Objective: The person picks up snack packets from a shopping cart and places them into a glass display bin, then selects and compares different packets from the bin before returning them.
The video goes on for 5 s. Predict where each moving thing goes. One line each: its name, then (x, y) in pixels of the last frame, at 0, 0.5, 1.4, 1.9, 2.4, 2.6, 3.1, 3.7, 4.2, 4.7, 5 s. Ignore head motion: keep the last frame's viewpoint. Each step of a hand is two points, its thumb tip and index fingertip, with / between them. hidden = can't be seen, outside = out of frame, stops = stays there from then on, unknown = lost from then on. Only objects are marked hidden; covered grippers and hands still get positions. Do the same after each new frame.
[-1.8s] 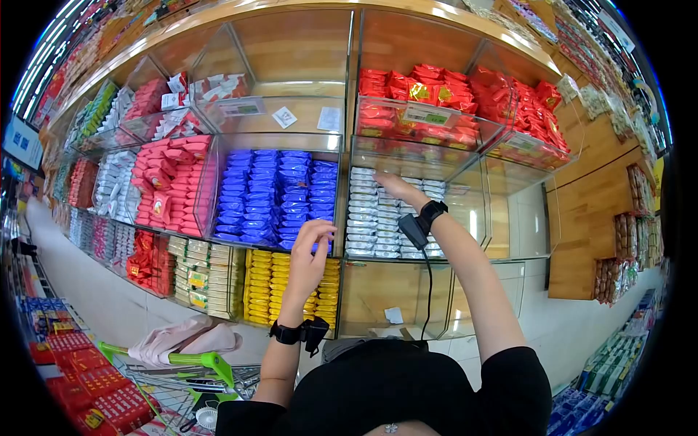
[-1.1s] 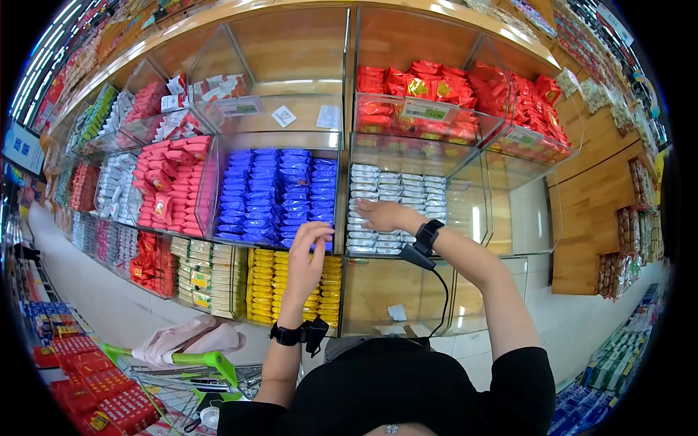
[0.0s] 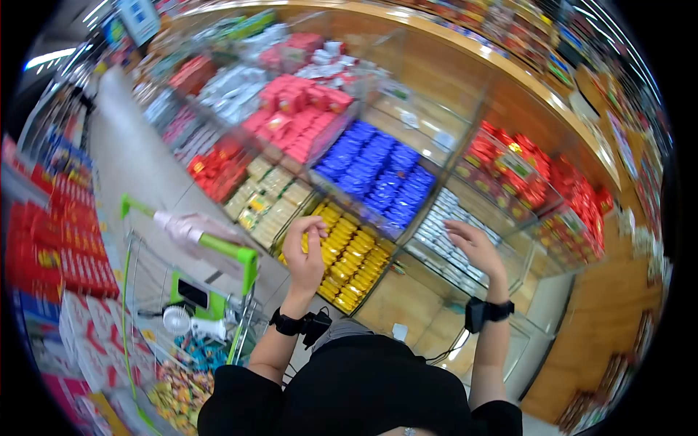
left hand: (314, 225)/(320, 218) (167, 248)/(167, 250) (183, 272)/(192, 280) (182, 263)/(188, 266) (182, 311)/(188, 302) (217, 378)/(225, 370) (242, 409)/(248, 402) (189, 399)/(191, 392) (183, 381)/(189, 377) (202, 349)/(207, 349) (206, 338)/(209, 338)
right hand: (452, 234)/(446, 221) (442, 249)/(434, 235) (454, 268)/(448, 254) (443, 305)/(437, 289) (405, 359)/(400, 345) (373, 373)/(366, 361) (302, 390)/(294, 380) (216, 401)/(210, 395) (193, 392)/(191, 388) (190, 376)/(189, 370) (191, 371)/(191, 366)

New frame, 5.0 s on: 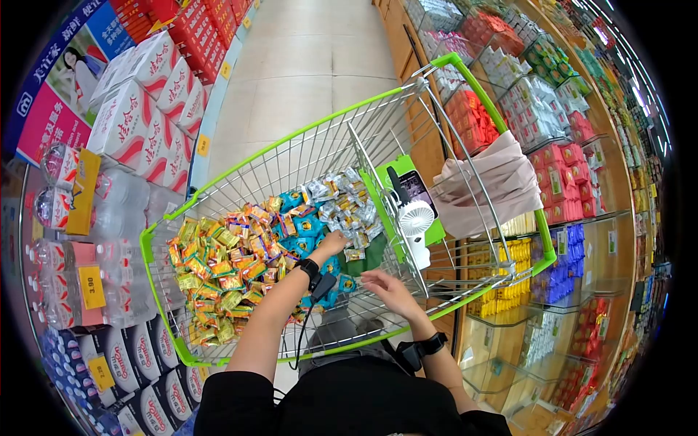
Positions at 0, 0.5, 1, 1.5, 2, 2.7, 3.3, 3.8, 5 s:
white and yellow snack packet: hidden hidden hidden hidden hidden (358, 279) (364, 283) (359, 295) (438, 364)
left hand: (348, 236)/(342, 234) (334, 221)/(324, 211) (332, 217)/(326, 209) (325, 213)/(325, 215) (327, 219)/(331, 218) (341, 245)/(350, 249) (332, 219)/(330, 212) (333, 224)/(332, 218) (305, 235)/(303, 239)
right hand: (368, 283)/(363, 273) (365, 279)/(361, 270) (367, 280)/(363, 272) (366, 279)/(362, 271) (360, 279)/(359, 267) (359, 283)/(362, 273) (365, 286)/(367, 277) (360, 300)/(359, 284) (440, 376)/(431, 354)

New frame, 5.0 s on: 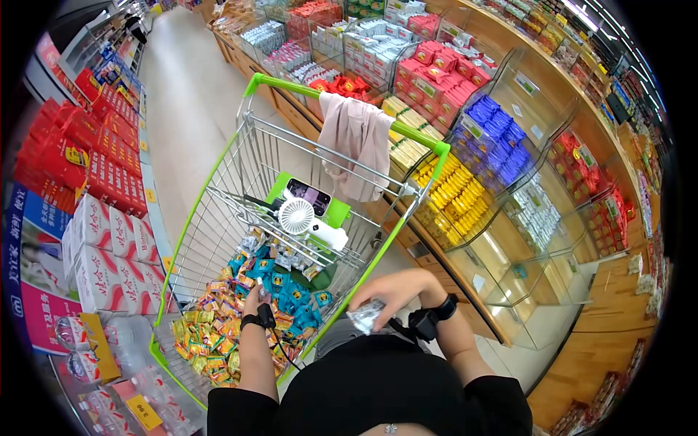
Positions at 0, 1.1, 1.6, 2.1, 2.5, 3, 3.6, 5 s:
white and yellow snack packet: (365, 316) (528, 275) (531, 287) (533, 295) (544, 302) (552, 307) (541, 295) (582, 281)
white and yellow snack packet: (260, 287) (221, 284) (215, 284) (447, 277) (511, 293) (509, 281) (483, 299) (575, 237)
left hand: (258, 281)/(261, 285) (225, 281)/(232, 294) (227, 288)/(222, 298) (438, 285)/(431, 269) (496, 302)/(518, 285) (509, 292)/(499, 271) (476, 306)/(469, 286) (576, 243)/(572, 223)
right hand: (375, 326)/(352, 311) (517, 296)/(545, 257) (521, 306)/(548, 269) (522, 313)/(545, 281) (535, 316)/(556, 288) (546, 323)/(572, 285) (541, 305)/(553, 280) (580, 293)/(587, 282)

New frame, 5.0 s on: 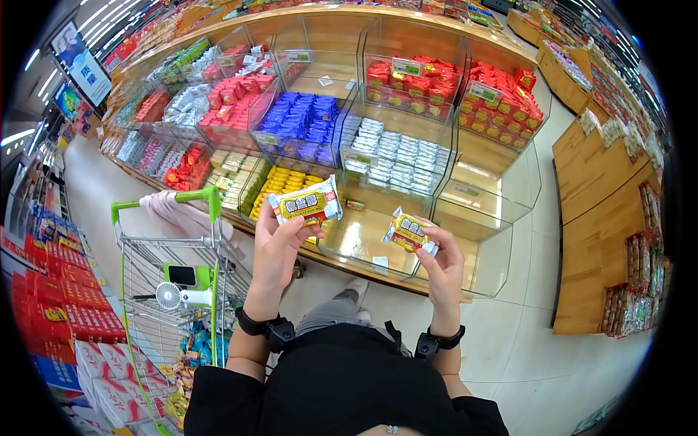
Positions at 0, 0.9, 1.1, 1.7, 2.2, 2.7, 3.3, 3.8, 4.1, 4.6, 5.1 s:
white and yellow snack packet: (410, 233) (388, 163) (394, 159) (403, 131) (413, 71) (407, 133) (399, 129) hidden hidden hidden hidden
white and yellow snack packet: (305, 205) (384, 176) (387, 170) (400, 140) (411, 79) (406, 138) (397, 133) hidden hidden hidden hidden
left hand: (299, 216)/(293, 191) (369, 180)/(361, 165) (374, 174)/(364, 163) (388, 148)/(393, 124) (403, 84)/(404, 68) (394, 137)/(393, 138) (394, 146)/(394, 150) (397, 143)/(398, 145) (398, 144)/(396, 143) (396, 136)/(393, 133) (396, 145)/(393, 133)
right hand: (418, 250)/(424, 229) (390, 190)/(396, 167) (392, 180)/(404, 153) (405, 148)/(409, 120) (419, 84)/(420, 69) (419, 134)/(420, 131) (409, 131)/(409, 128) (401, 133)/(400, 127) stops

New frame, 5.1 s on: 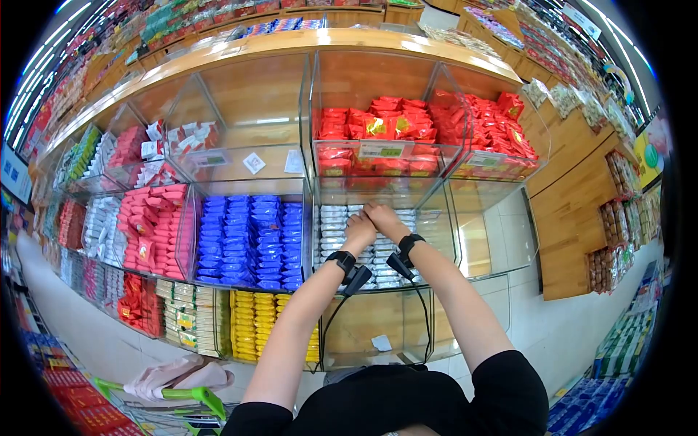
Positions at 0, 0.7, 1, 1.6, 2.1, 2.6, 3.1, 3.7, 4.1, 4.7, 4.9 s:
left hand: (368, 227)/(359, 209) (368, 224)/(360, 210) (368, 222)/(365, 215) (403, 290)/(409, 275) (372, 372)/(379, 361) (363, 416)/(366, 406) outside outside outside outside outside
right hand: (367, 215)/(367, 211) (374, 217)/(364, 210) (382, 225)/(372, 214) (417, 315)/(410, 298) (403, 390)/(392, 379) (393, 424)/(381, 418) outside outside outside outside outside

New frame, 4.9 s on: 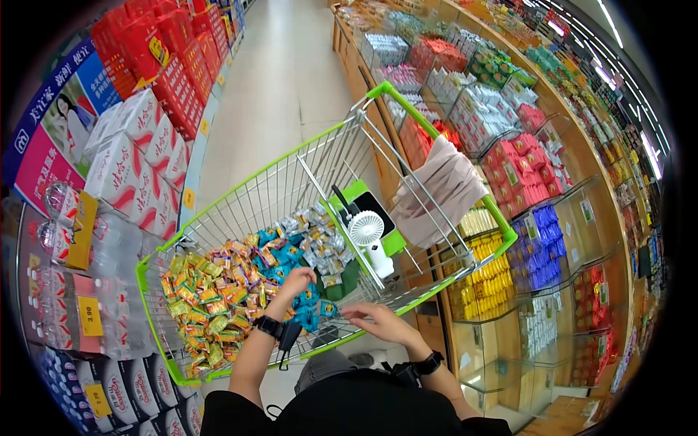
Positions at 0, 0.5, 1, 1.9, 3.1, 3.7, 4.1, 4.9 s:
white and yellow snack packet: hidden hidden hidden hidden (319, 278) (333, 285) (348, 278) (410, 294)
left hand: (307, 279)/(314, 280) (314, 262)/(317, 265) (321, 260)/(318, 256) (321, 263)/(315, 261) (310, 271)/(321, 271) (326, 290)/(335, 274) (339, 290)/(341, 261) (317, 273)/(324, 261)
right hand: (354, 320)/(346, 308) (339, 305)/(333, 297) (342, 297)/(336, 288) (344, 293)/(340, 286) (331, 306)/(326, 292) (344, 306)/(335, 292) (357, 299)/(355, 282) (400, 296)/(409, 286)

